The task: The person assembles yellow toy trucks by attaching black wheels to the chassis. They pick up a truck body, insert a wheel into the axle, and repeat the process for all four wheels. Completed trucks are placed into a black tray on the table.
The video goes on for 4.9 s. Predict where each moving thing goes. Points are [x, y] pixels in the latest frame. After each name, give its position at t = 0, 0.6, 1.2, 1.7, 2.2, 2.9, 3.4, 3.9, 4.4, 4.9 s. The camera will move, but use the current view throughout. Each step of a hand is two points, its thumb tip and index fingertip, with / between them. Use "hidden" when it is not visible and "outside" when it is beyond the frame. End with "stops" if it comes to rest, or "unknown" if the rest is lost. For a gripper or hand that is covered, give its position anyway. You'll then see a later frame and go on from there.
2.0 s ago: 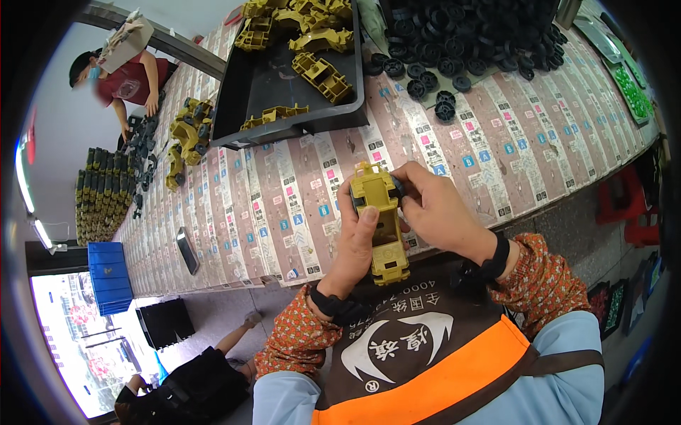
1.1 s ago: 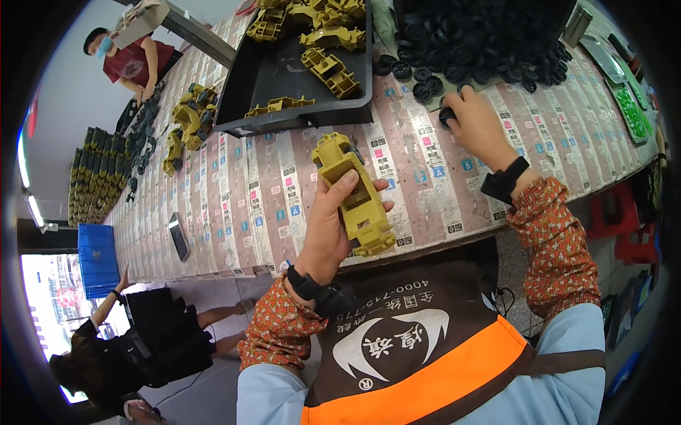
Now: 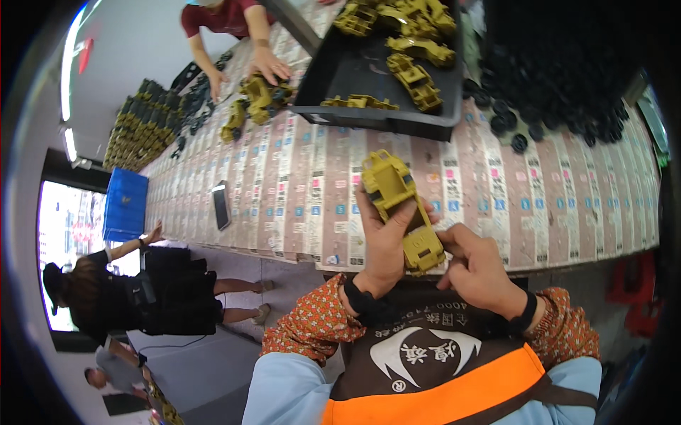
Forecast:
yellow toy truck body: [402, 210] [263, 117] [251, 86] hidden hidden hidden hidden hidden hidden hidden
yellow toy truck body: [360, 103] [360, 103] [367, 105] [311, 84] [399, 226] [417, 234] [413, 239] [416, 232] [420, 243] [426, 243]
black toy wheel: [519, 142] [519, 142] [519, 142] [520, 142] [510, 182] [438, 222] [445, 227] [446, 211] [441, 202] [448, 204]
left hand: [412, 202]/[389, 179] [281, 124]/[265, 122] [358, 115]/[364, 99] [274, 78]/[306, 54] [373, 204]/[398, 194] [393, 207]/[414, 199] [395, 209]/[422, 202] [394, 214]/[406, 190] [420, 224]/[414, 202] [427, 227]/[414, 200]
right hand: [452, 263]/[439, 244] [508, 237]/[497, 227] [513, 236]/[503, 225] [529, 150]/[526, 132] [510, 193]/[509, 177] [444, 233]/[443, 219] [448, 239]/[445, 226] [447, 219]/[448, 210] [443, 212]/[440, 200] [448, 211]/[443, 199]

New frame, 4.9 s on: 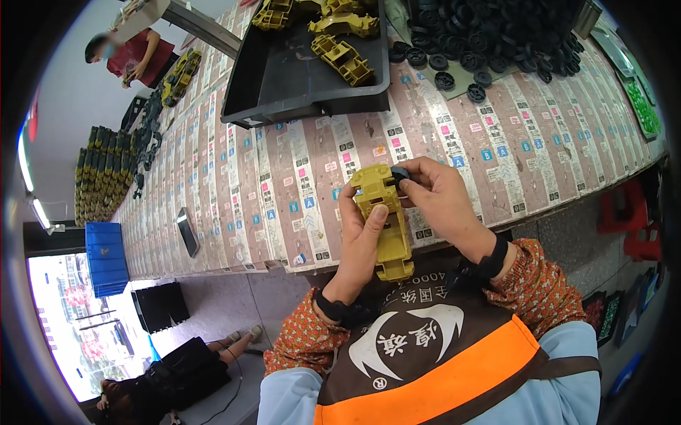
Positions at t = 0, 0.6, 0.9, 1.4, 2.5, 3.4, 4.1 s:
yellow toy truck body: [383, 222] [391, 227] [391, 216] [356, 200] [364, 199] [367, 175] [365, 200]
black toy wheel: [400, 175] [402, 188] [403, 169] [349, 150] [359, 153] [400, 213] [352, 249]
black toy wheel: [476, 93] [476, 93] [476, 93] [463, 114] [408, 226] [322, 170] hidden
black toy wheel: [444, 81] [444, 81] [444, 81] [444, 81] [444, 81] [444, 81] [393, 151]
left hand: [381, 205]/[364, 180] [394, 212]/[371, 182] [391, 193]/[376, 169] [346, 177]/[353, 169] [376, 186]/[335, 159] [321, 162]/[341, 142] [344, 171]/[378, 163]
right hand: [402, 182]/[394, 171] [419, 205]/[406, 183] [457, 135]/[443, 119] [470, 117]/[469, 106] [424, 228]/[410, 216] [451, 73]/[449, 62] [395, 155]/[396, 143]

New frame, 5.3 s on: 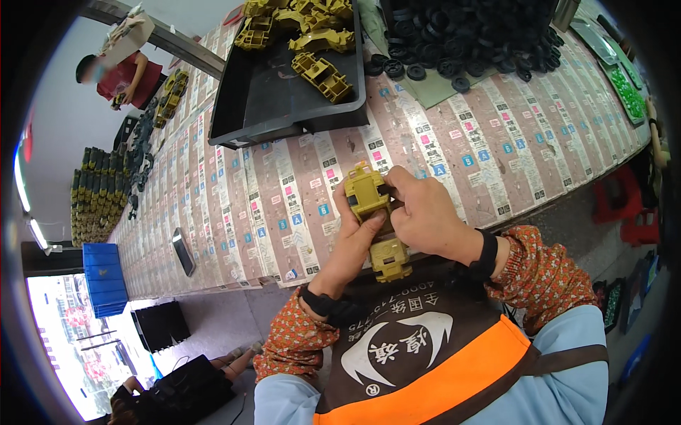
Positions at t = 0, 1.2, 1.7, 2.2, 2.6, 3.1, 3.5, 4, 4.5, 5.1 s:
yellow toy truck body: [378, 222] [326, 196] [325, 201] [309, 208] [211, 197] [179, 117] stops
yellow toy truck body: [321, 76] [321, 76] [321, 76] [321, 76] [321, 76] [321, 76] [321, 86] [261, 108] [341, 209] [359, 233]
black toy wheel: [351, 200] [281, 188] [283, 199] [284, 214] hidden hidden hidden hidden hidden hidden
black toy wheel: [385, 189] [308, 158] [309, 167] [287, 190] hidden hidden hidden hidden hidden hidden
black toy wheel: hidden [381, 215] [381, 214] [366, 223] hidden hidden hidden hidden hidden hidden
black toy wheel: [461, 83] [461, 83] [461, 83] [461, 83] [461, 83] [461, 83] [461, 83] [436, 80] [370, 156] [353, 242]
left hand: [381, 213]/[353, 177] [331, 184]/[306, 168] [337, 191]/[281, 170] [328, 197]/[259, 181] [198, 189]/[197, 188] [211, 81]/[195, 66] [314, 82]/[333, 71] [247, 89]/[256, 72] [333, 199]/[322, 163] [330, 207]/[352, 188]
right hand: [404, 203]/[390, 182] [392, 225]/[372, 201] [394, 228]/[376, 201] [395, 247]/[355, 206] [414, 200]/[393, 193] [459, 201]/[443, 193] [467, 143]/[457, 136] [440, 89]/[437, 74] [386, 167]/[366, 139] [371, 248]/[355, 217]

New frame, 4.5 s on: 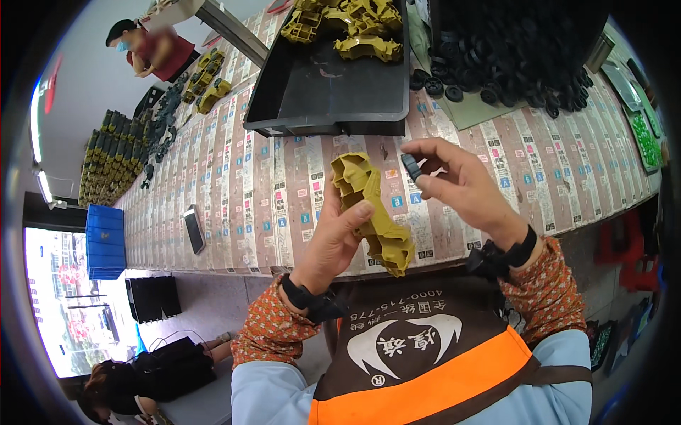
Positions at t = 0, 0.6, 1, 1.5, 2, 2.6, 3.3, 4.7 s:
yellow toy truck body: [371, 212] [381, 238] [374, 238] [384, 246] [403, 246] [373, 227] stops
black toy wheel: [412, 168] [383, 242] [423, 203] [416, 204] [422, 209] [382, 189] [381, 190] [385, 180]
bunch of black toy wheels: hidden hidden hidden hidden [493, 54] [493, 54] [477, 103] [467, 125]
left hand: [368, 202]/[358, 166] [359, 209]/[380, 195] [356, 207]/[391, 196] [386, 224]/[392, 206] [408, 232]/[393, 202] [377, 212]/[376, 201] [378, 213]/[373, 203] [365, 206]/[396, 206]
right hand: [420, 180]/[406, 151] [394, 254]/[383, 222] [428, 216]/[421, 189] [422, 215]/[416, 191] [433, 236]/[423, 195] [488, 43]/[485, 25] [472, 112]/[466, 80] [462, 204]/[454, 180]

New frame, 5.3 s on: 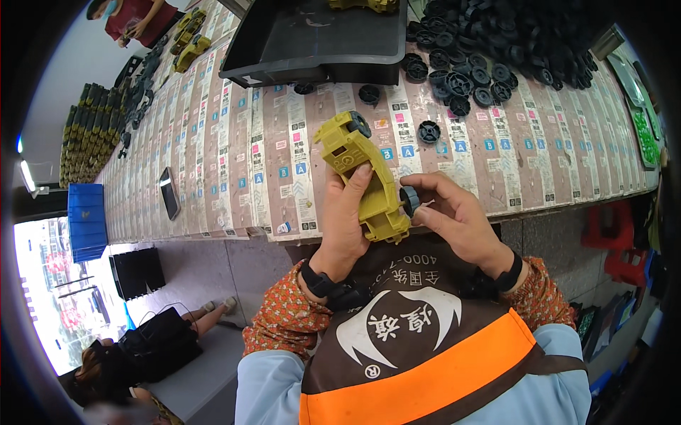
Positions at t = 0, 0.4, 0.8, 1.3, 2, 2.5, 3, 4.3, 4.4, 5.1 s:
yellow toy truck body: [364, 177] [367, 169] [364, 170] [360, 200] [387, 172] [373, 191] [381, 194] [379, 188] stops
black toy wheel: [359, 124] [366, 123] [362, 120] [371, 165] [382, 232] hidden hidden hidden hidden hidden
black toy wheel: [409, 201] [410, 209] [403, 200] [383, 178] [353, 147] [361, 154] [368, 160] [363, 155] [357, 152] hidden
black toy wheel: [428, 132] [428, 132] [428, 132] [434, 135] [425, 157] [416, 146] [409, 160] [400, 155] [395, 151] [409, 149]
black toy wheel: hidden hidden hidden hidden hidden hidden hidden [556, 100] [556, 100] [569, 139]
left hand: [367, 165]/[361, 152] [371, 162]/[355, 144] [368, 162]/[360, 142] [362, 190]/[370, 176] [374, 163]/[377, 137] [368, 171]/[379, 157] [382, 183]/[362, 148] [384, 188]/[366, 145] [380, 185]/[362, 144] [388, 180]/[384, 150]
right hand: [419, 214]/[405, 182] [420, 220]/[404, 189] [428, 210]/[404, 189] [430, 140]/[432, 121] [418, 161]/[416, 148] [409, 144]/[399, 133] [416, 154]/[398, 146] [452, 109]/[445, 80] [458, 97]/[453, 69] [559, 141]/[558, 127]

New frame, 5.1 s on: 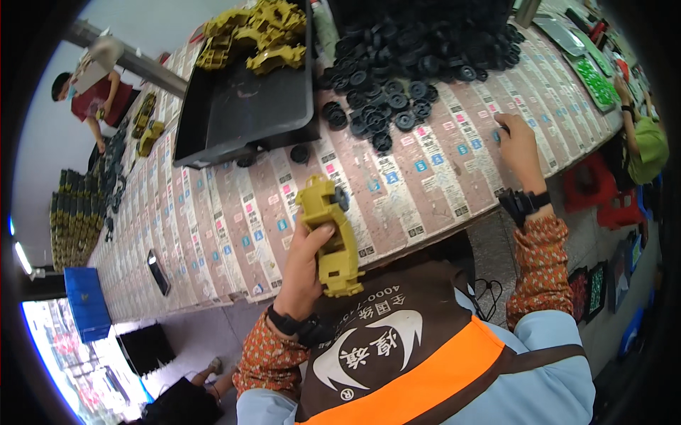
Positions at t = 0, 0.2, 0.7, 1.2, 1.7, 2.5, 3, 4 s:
yellow toy truck body: [329, 236] [339, 229] [341, 234] [324, 236] [319, 229] [222, 217] [169, 152] [169, 152]
black toy wheel: [339, 198] [343, 190] [333, 200] [306, 200] [293, 199] hidden hidden hidden
black toy wheel: [503, 127] [422, 179] [409, 180] [347, 249] [343, 258] hidden hidden hidden
left hand: [329, 230]/[323, 202] [333, 221]/[336, 201] [324, 226]/[326, 209] [299, 220]/[305, 209] [298, 220]/[282, 207] [182, 212]/[194, 207] [144, 160]/[139, 171] [234, 55]/[230, 47]
right hand: [499, 132]/[494, 118] [430, 172]/[419, 162] [423, 186]/[414, 163] [368, 257]/[352, 232] [364, 263]/[345, 239] [329, 230]/[308, 220] [382, 173]/[363, 162] [279, 30]/[290, 0]

